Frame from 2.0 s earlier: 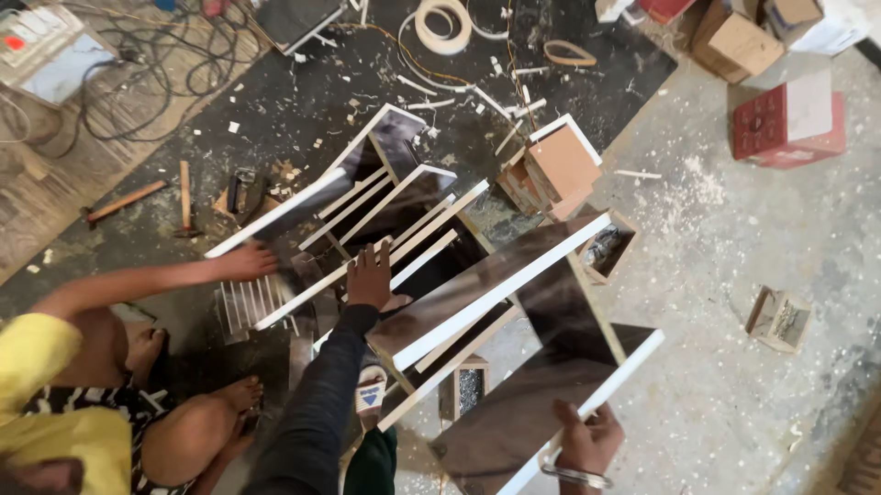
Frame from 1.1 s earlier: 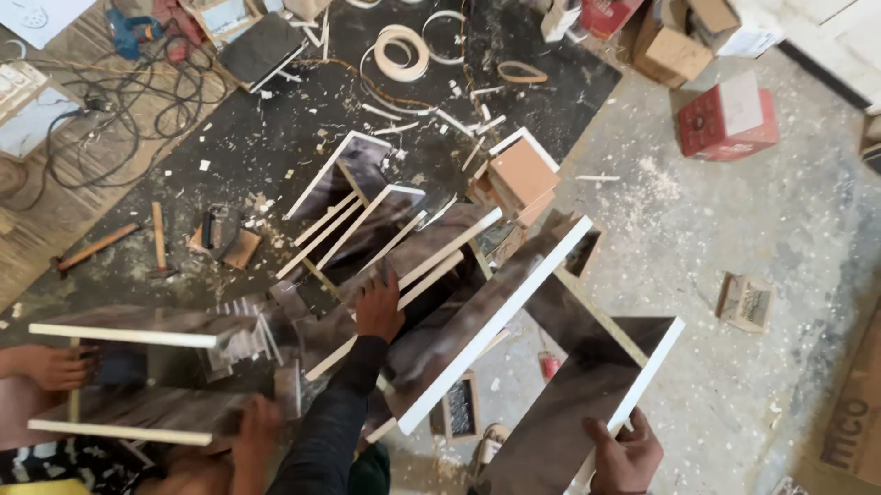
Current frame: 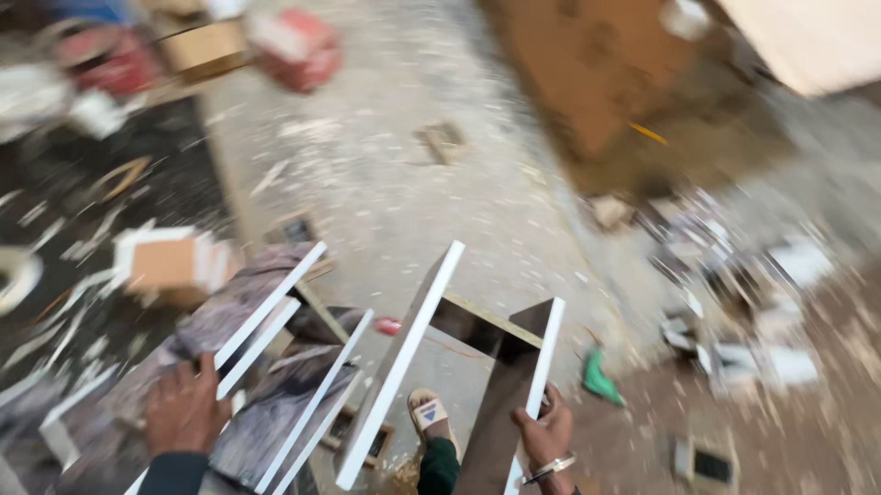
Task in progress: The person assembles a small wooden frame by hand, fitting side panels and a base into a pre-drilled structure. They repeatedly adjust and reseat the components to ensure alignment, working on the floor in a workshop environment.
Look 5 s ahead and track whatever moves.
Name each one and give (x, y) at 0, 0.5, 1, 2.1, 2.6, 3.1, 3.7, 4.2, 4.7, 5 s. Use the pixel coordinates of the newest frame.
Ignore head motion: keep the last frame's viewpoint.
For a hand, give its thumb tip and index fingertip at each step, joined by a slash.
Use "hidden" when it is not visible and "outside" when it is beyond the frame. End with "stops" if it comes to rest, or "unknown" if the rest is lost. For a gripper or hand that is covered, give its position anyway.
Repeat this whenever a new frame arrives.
large dark laminate frame with white edges: (468, 364) (759, 434) outside outside outside outside outside outside outside outside
small dark laminate frame with white edges: (296, 337) (512, 288) (680, 312) outside outside outside outside outside outside outside
small dark laminate frame with white edges: (241, 419) (466, 313) (612, 301) outside outside outside outside outside outside outside
left hand: (227, 396)/(203, 357) (456, 268)/(464, 246) (638, 270)/(657, 252) outside outside outside outside outside outside outside
right hand: (517, 410)/(531, 381) outside outside outside outside outside outside outside outside outside

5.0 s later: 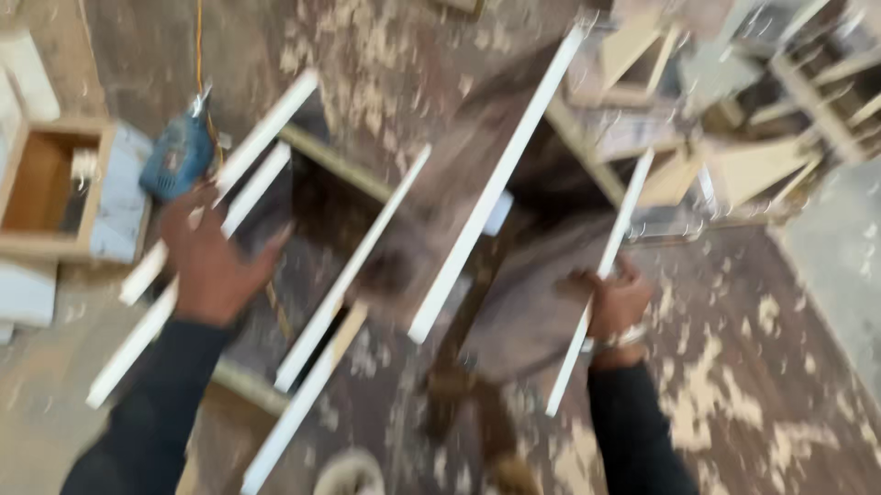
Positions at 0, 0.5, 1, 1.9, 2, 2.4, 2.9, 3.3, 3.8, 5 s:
large dark laminate frame with white edges: (520, 206) (667, 204) (585, 223) (546, 244) (537, 234) (537, 234) (554, 239) (604, 212) (604, 221) (604, 221)
small dark laminate frame with white edges: (241, 344) (241, 311) (241, 311) (241, 311) (241, 311) (241, 311) (241, 311) (241, 311) (241, 311) (341, 354)
rounded marbled base panel with metal rail: (619, 138) (619, 138) (619, 138) (619, 138) (619, 138) (679, 203) (684, 372) (574, 423) (527, 355) (556, 416)
left hand: (279, 238)/(218, 187) (516, 242)/(495, 224) (456, 271)/(449, 257) (455, 293)/(408, 272) (454, 314)/(401, 298) (425, 321)/(338, 327) (479, 256)/(412, 234) (494, 243)/(469, 197) (433, 288)/(416, 263) (267, 367)/(247, 343)
right hand: (581, 266)/(601, 243) (684, 282)/(746, 248) (596, 302)/(649, 280) (609, 291)/(615, 242) (611, 271)/(629, 217) (612, 260)/(632, 247) (749, 338)/(730, 323) (628, 349)/(608, 333) (579, 273)/(562, 272) (531, 414)/(522, 346)

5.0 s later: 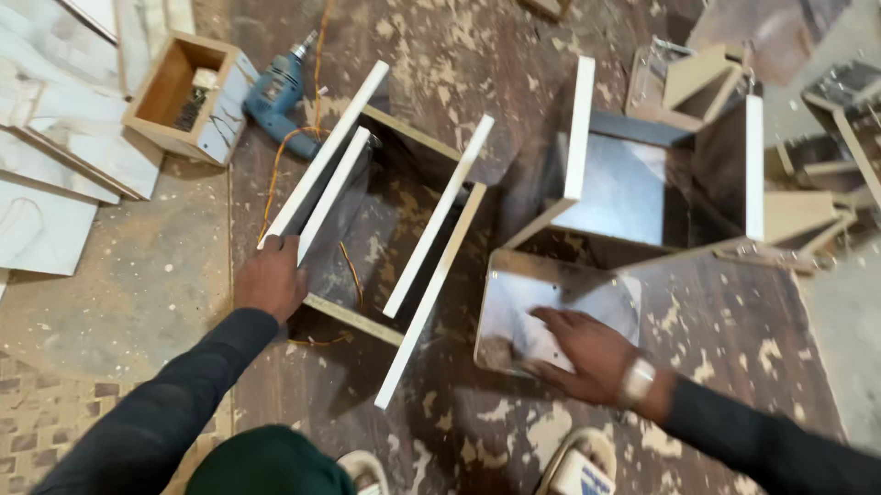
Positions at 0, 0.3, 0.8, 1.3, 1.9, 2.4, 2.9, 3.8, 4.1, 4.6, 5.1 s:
small dark laminate frame with white edges: (392, 179) (392, 179) (402, 175) (330, 158) (368, 101) (383, 99) (416, 78) (388, 112) stops
small dark laminate frame with white edges: (369, 282) (399, 335) (414, 357) (402, 375) (409, 383) (405, 374) (401, 400) (400, 392) (398, 398) (385, 424) (385, 424)
rounded marbled base panel with metal rail: (557, 316) (559, 312) (559, 312) (559, 312) (559, 312) (559, 312) (559, 312) (598, 376) (542, 397) (411, 312) (417, 289)
left hand: (305, 270)/(293, 244) (342, 318)/(322, 283) (332, 237)/(298, 219) (267, 221)/(247, 209) (317, 164)/(269, 126) (322, 164)/(306, 137) (374, 144)/(306, 97) (352, 347)/(332, 315) (360, 333)/(334, 292) (384, 265)/(384, 247) (365, 266)/(365, 263)
right hand: (530, 365)/(536, 307) (458, 320)/(480, 261) (470, 335)/(494, 284) (478, 347)/(476, 318) (484, 372)/(490, 331) (472, 357)/(493, 317) (467, 398)/(496, 360) (583, 297)/(593, 304) (617, 290)/(614, 314) (375, 183)/(394, 167) (499, 319)/(531, 299)

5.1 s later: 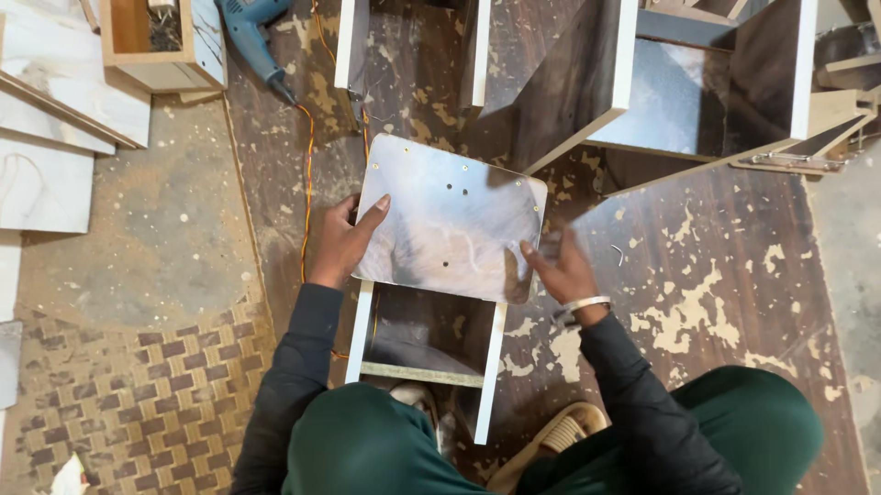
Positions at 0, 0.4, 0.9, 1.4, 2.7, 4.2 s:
large dark laminate frame with white edges: (674, 89) (674, 89) (674, 89) (674, 89) (757, 57) (536, 259)
rounded marbled base panel with metal rail: (449, 220) (447, 224) (448, 241) (449, 245) (487, 246) (441, 282)
left hand: (388, 202)/(384, 199) (375, 222)/(350, 218) (379, 243)/(352, 233) (383, 269)/(377, 269) (513, 133)/(509, 91) (389, 259)/(375, 251)
right hand: (521, 244)/(550, 222) (509, 268)/(516, 250) (509, 280)/(521, 263) (504, 277)/(529, 280) (868, 130)/outside (513, 283)/(515, 280)

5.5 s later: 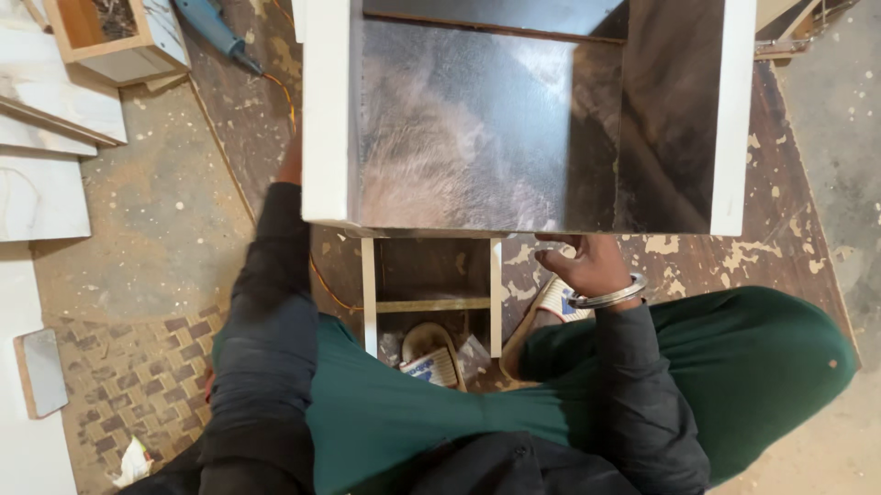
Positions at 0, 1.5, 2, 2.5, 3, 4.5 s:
rounded marbled base panel with metal rail: (434, 234) (421, 215) (426, 222) stops
left hand: (349, 111)/(352, 120) (353, 217)/(342, 203) (361, 228)/(356, 215) (370, 232)/(362, 214) (373, 239)/(359, 217) (368, 241)/(351, 223)
right hand: (535, 258)/(540, 226) (469, 227)/(495, 218) (479, 234)/(492, 219) (487, 234)/(489, 219) (483, 239)/(498, 207) (483, 246)/(495, 211)

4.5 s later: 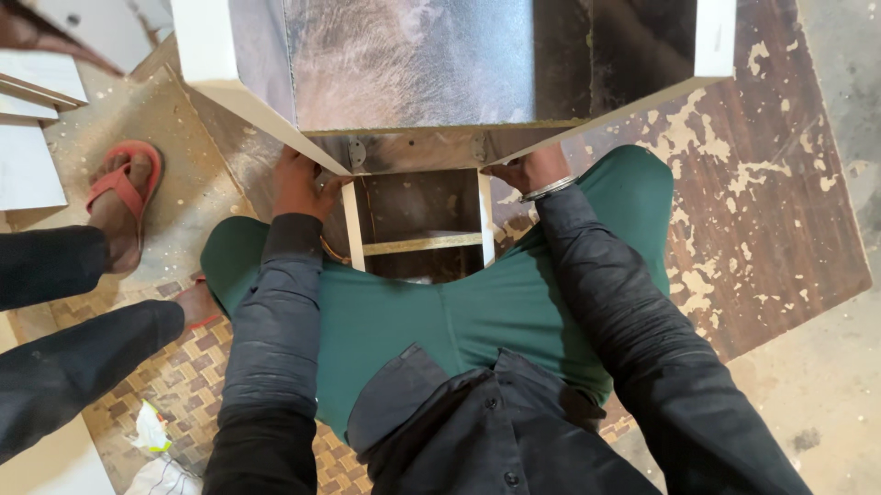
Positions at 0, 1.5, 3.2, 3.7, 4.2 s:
rounded marbled base panel with metal rail: (416, 148) (416, 145) (408, 122) stops
left hand: (353, 175)/(332, 155) (352, 166)/(334, 137) (358, 146)/(334, 106) (348, 153)/(333, 108) (357, 153)/(334, 102)

